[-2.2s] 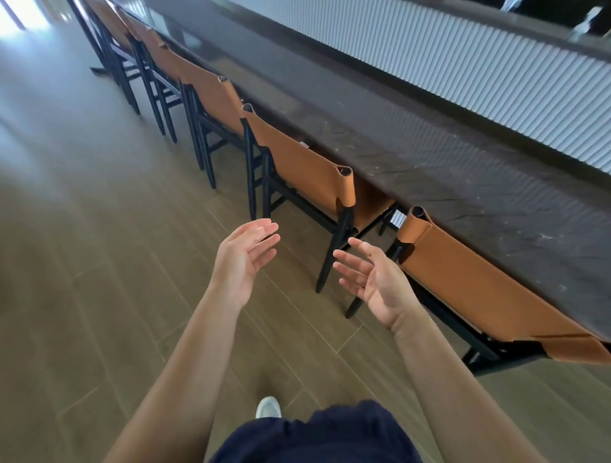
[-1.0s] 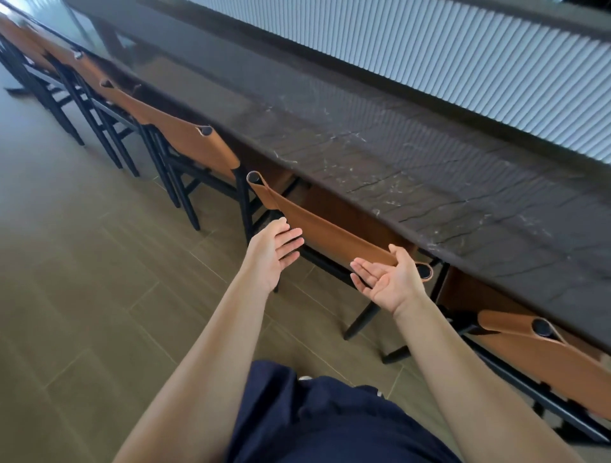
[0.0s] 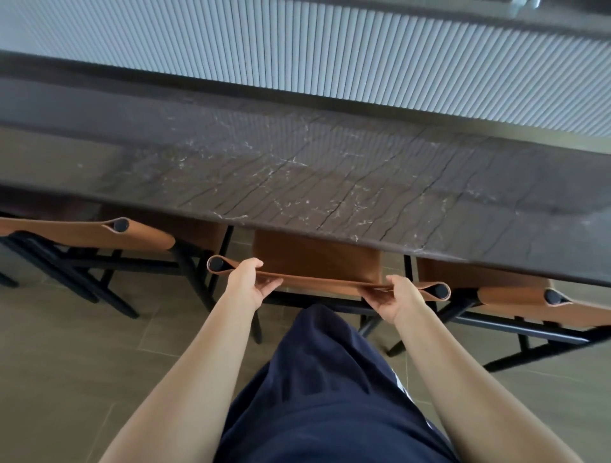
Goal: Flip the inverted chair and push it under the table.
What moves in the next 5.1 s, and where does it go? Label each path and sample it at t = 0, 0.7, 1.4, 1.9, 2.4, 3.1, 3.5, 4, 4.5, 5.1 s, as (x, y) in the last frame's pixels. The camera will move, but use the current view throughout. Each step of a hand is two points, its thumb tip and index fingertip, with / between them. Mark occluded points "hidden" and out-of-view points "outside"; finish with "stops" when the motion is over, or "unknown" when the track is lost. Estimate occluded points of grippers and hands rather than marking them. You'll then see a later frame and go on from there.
tan leather chair with black frame: (329, 284) (342, 294) (350, 281) (332, 278) (334, 275) (335, 266) stops
left hand: (265, 265)/(264, 265) (287, 279)/(283, 269) (295, 261)/(285, 255) (278, 257)/(267, 249) (278, 252)/(269, 245) (269, 274)/(272, 271) (246, 337)/(256, 322) (108, 363)/(133, 346) outside outside
right hand: (381, 278)/(375, 279) (399, 301)/(404, 293) (408, 282)/(410, 274) (390, 279)/(394, 271) (387, 272)/(390, 271) (402, 281)/(383, 284) (418, 315)/(394, 315) (301, 337)/(284, 334) (151, 321)/(137, 323) (54, 224)/(61, 237)

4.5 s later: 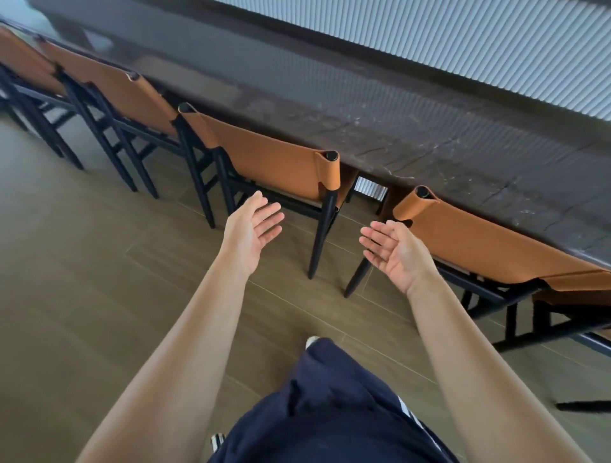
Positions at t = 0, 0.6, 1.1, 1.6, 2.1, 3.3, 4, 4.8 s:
tan leather chair with black frame: (267, 160) (267, 160) (275, 165) (279, 171) (277, 173) (297, 177) (296, 176) (294, 171)
left hand: (261, 197)/(268, 201) (200, 113)/(209, 127) (212, 102)/(211, 119) (217, 117)/(219, 125) (217, 124)/(216, 125) (236, 121)/(241, 127) (237, 120)/(237, 121) (167, 130)/(174, 127)
right hand: (386, 225)/(369, 225) (297, 140)/(290, 153) (299, 140)/(294, 149) (306, 154)/(302, 156) (303, 164)/(307, 157) (323, 162)/(321, 162) (320, 157)/(319, 158) (262, 147)/(256, 150)

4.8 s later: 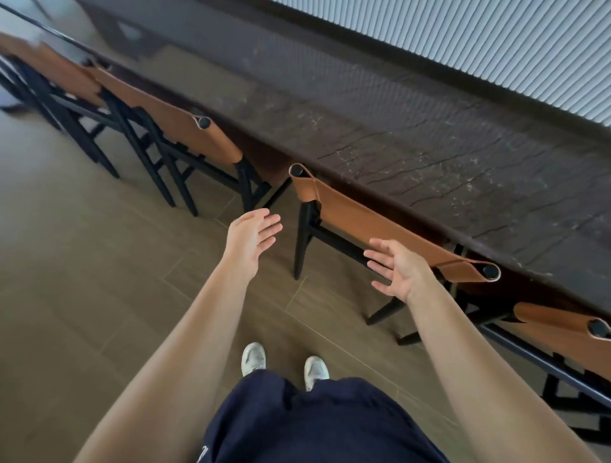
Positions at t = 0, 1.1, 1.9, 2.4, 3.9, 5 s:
tan leather chair with black frame: (164, 118) (164, 118) (164, 118) (174, 122) (203, 138) (215, 141)
left hand: (260, 217)/(268, 212) (81, 139)/(91, 139) (108, 74)/(119, 89) (126, 78)/(138, 88) (145, 87)/(148, 89) (90, 69)/(107, 80)
right hand: (379, 244)/(367, 244) (184, 153)/(187, 157) (170, 103)/(176, 117) (186, 109)/(184, 114) (203, 125)/(202, 120) (162, 102)/(171, 108)

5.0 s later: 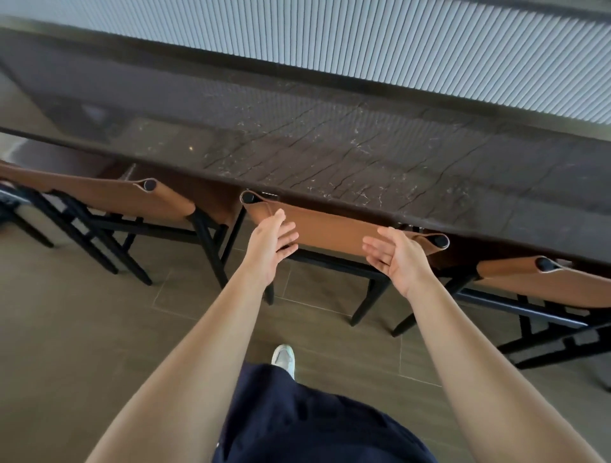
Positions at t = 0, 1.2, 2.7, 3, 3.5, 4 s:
tan leather chair with black frame: (100, 194) (100, 194) (108, 197) (117, 200) (120, 203) (139, 199)
left hand: (284, 214)/(287, 216) outside (16, 156)/(31, 172) (22, 165)/(35, 175) (27, 176)/(30, 170) (47, 165)/(57, 163)
right hand: (385, 230)/(377, 230) (112, 265)/(113, 262) (120, 177)/(119, 184) (131, 183)/(124, 188) (131, 198)/(141, 192) (144, 191)/(157, 188)

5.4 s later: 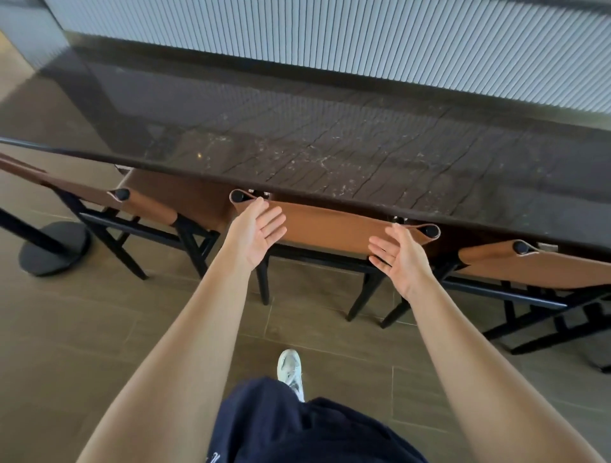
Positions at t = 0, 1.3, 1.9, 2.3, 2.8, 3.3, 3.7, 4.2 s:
tan leather chair with black frame: (78, 190) (78, 190) (78, 190) (78, 190) (72, 190) (95, 188) (110, 183) (114, 184)
left hand: (265, 203)/(271, 206) outside outside outside (4, 152)/(21, 164) (27, 161)/(40, 163) (46, 158)/(58, 161) (48, 160)/(60, 162)
right hand: (391, 228)/(382, 231) (88, 270)/(103, 265) (58, 194)/(77, 206) (71, 176)/(94, 195) (102, 182)/(90, 190) (125, 186)/(131, 185) (143, 181)/(142, 177) (145, 183)/(151, 181)

